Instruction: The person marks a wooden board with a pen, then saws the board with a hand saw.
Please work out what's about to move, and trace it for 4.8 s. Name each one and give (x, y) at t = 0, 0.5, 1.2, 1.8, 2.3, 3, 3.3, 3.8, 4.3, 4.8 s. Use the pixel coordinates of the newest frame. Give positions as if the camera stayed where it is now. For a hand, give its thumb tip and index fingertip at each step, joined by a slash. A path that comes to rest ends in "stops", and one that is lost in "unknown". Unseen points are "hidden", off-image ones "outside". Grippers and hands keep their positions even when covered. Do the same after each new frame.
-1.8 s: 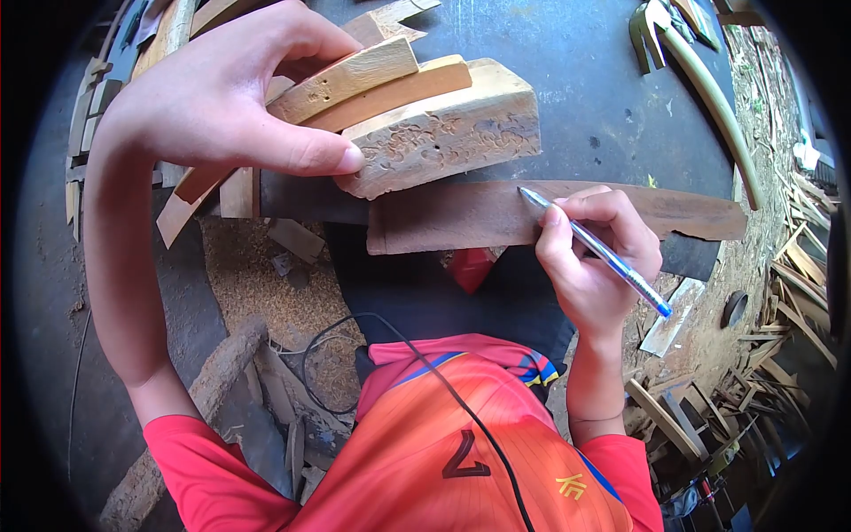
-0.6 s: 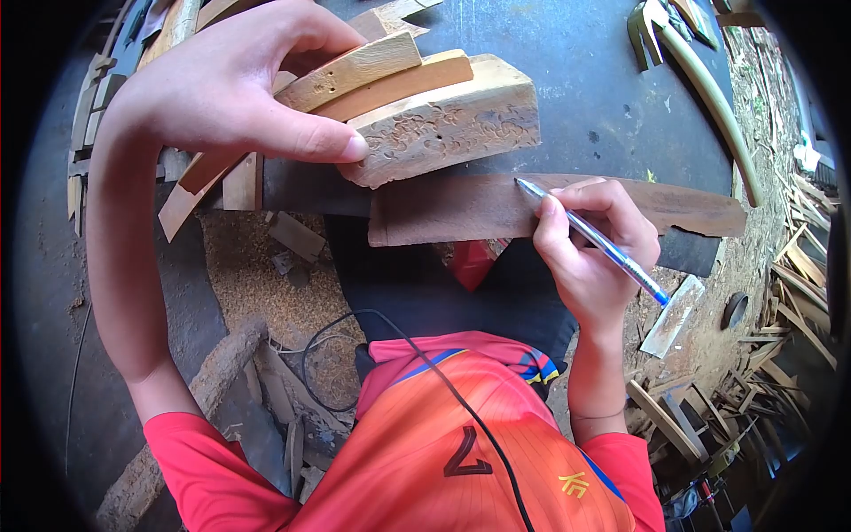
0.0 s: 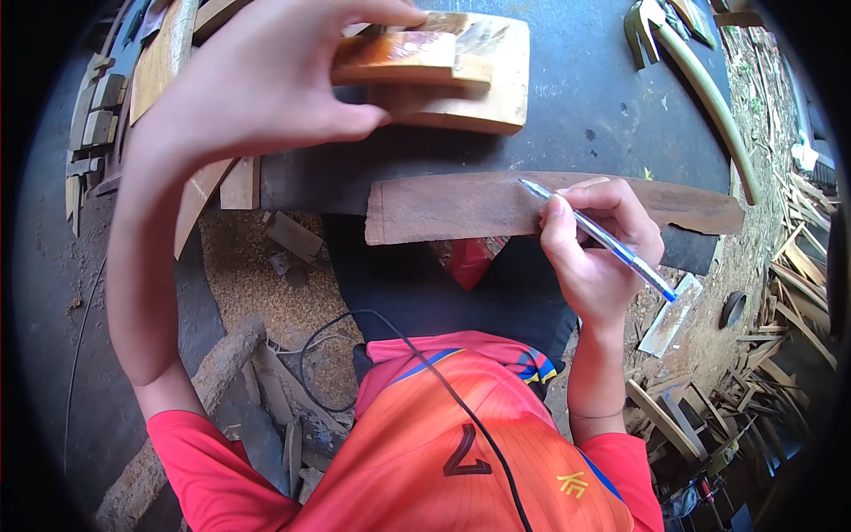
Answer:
clear and blue ballpoint pen: (598, 238) (593, 238) (592, 238) (590, 237) (586, 237) stops
stack of curved varnished wood and pale block: (399, 64) (403, 46) stops
left hand: (375, 123)/(425, 18) (463, 241)/(472, 200) (471, 241)/(461, 208) stops

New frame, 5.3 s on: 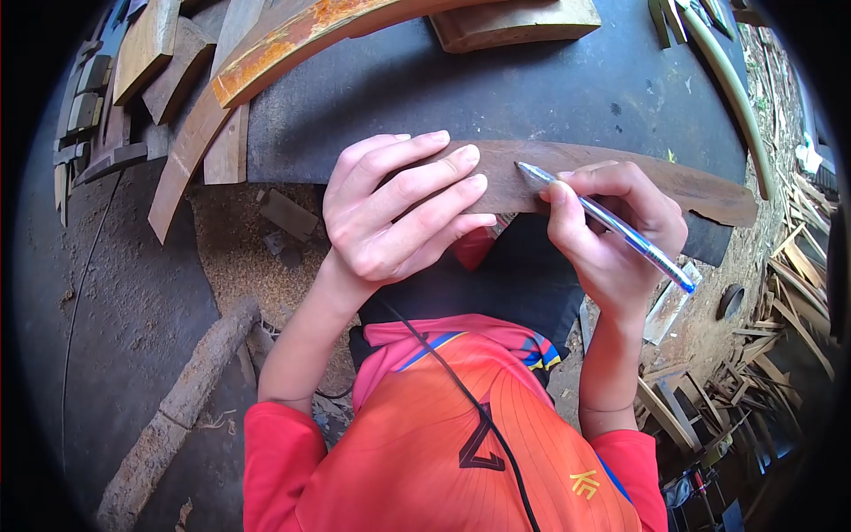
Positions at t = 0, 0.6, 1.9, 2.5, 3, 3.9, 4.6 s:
right hand: (554, 186)/(568, 184) (547, 193)/(566, 191) (552, 197)/(569, 197) (560, 170)/(577, 170) (550, 180)/(566, 181) (551, 194)/(568, 196) (567, 199)/(579, 204)

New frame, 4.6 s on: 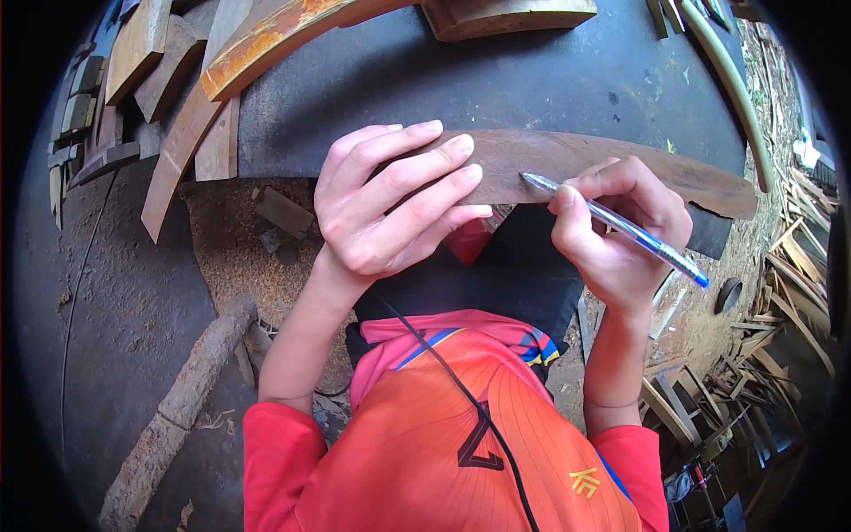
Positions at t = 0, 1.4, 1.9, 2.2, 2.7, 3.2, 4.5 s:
clear and blue ballpoint pen: (616, 226) (636, 228) (639, 226) (640, 220) (641, 211) (633, 202) (611, 212)
right hand: (564, 190)/(577, 194) (578, 185)/(596, 196) (589, 176)/(603, 190) (586, 170)/(603, 187) (589, 158)/(604, 175) (578, 150)/(591, 160) (548, 169)/(565, 175)

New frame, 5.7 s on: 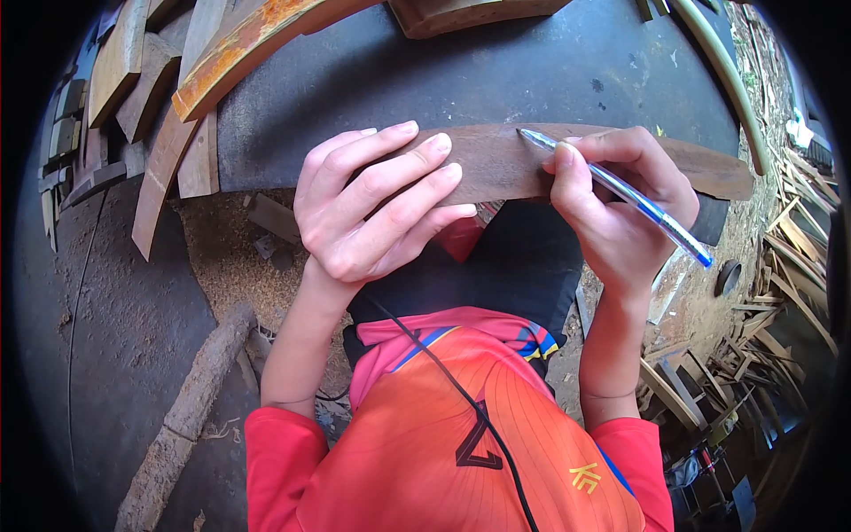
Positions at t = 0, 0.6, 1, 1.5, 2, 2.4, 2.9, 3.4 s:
clear and blue ballpoint pen: (616, 192) (629, 200) (633, 205) (628, 215) (663, 219) (656, 217) (621, 213) (652, 217)
thin dark brown wooden board: (539, 161) (539, 161) (539, 161) (540, 160) (562, 161) (561, 159) (559, 159) (552, 159)
right hand: (562, 145)/(573, 148) (566, 158)/(582, 161) (568, 164)/(589, 175) (562, 179)/(586, 189) (611, 164)/(624, 171) (608, 166)/(621, 175) (564, 164)/(582, 167) (597, 162)/(613, 169)

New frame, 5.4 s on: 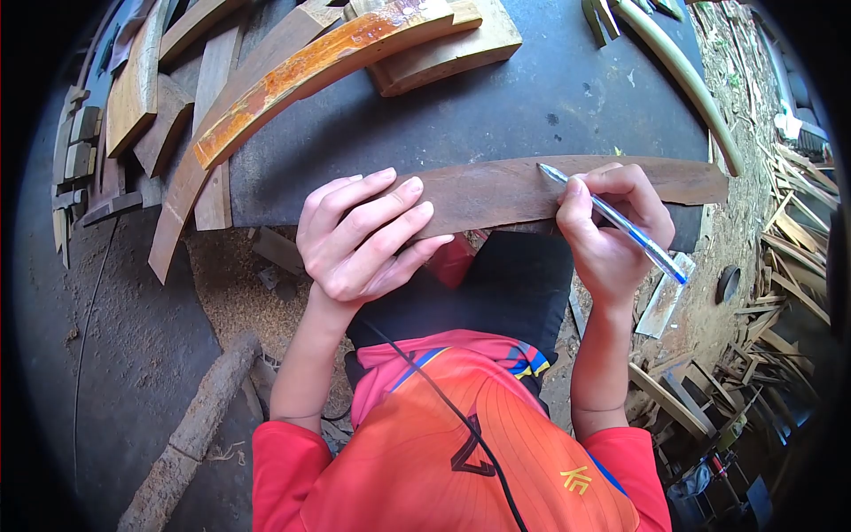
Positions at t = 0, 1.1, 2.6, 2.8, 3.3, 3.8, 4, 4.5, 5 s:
clear and blue ballpoint pen: (613, 219) (608, 220) (603, 228) (605, 229) (607, 232) (696, 240) (664, 223) (639, 223) (638, 222)
right hand: (564, 180)/(579, 186) (565, 180)/(574, 187) (557, 194)/(570, 202) (558, 195)/(571, 203) (552, 201)/(569, 207) (674, 197)/(677, 209) (635, 186)/(643, 197) (594, 183)/(607, 191) (593, 180)/(607, 188)

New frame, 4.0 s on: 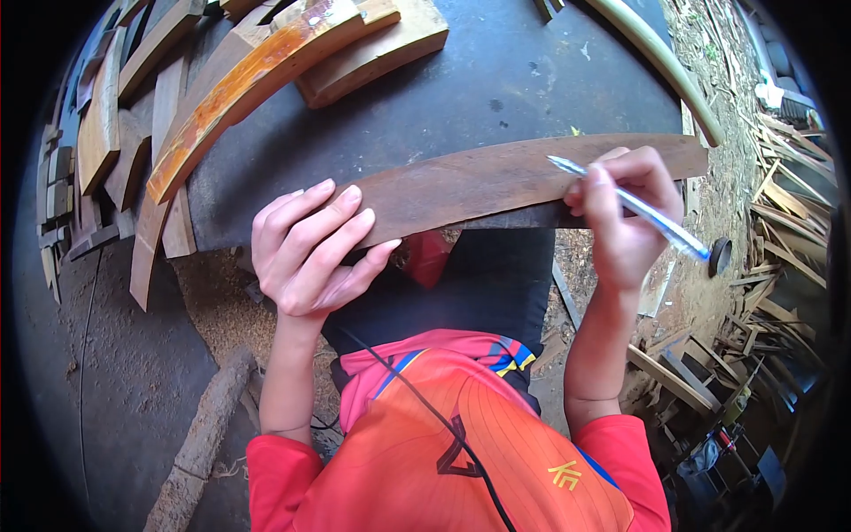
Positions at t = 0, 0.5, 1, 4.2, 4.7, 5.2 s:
clear and blue ballpoint pen: (630, 203) (602, 206) (601, 206) (599, 220) (611, 223) (617, 220)
right hand: (594, 166)/(604, 178) (547, 167)/(563, 175) (545, 165)/(562, 171) (542, 193)/(560, 198) (555, 193)/(573, 201) (565, 184)/(582, 196)

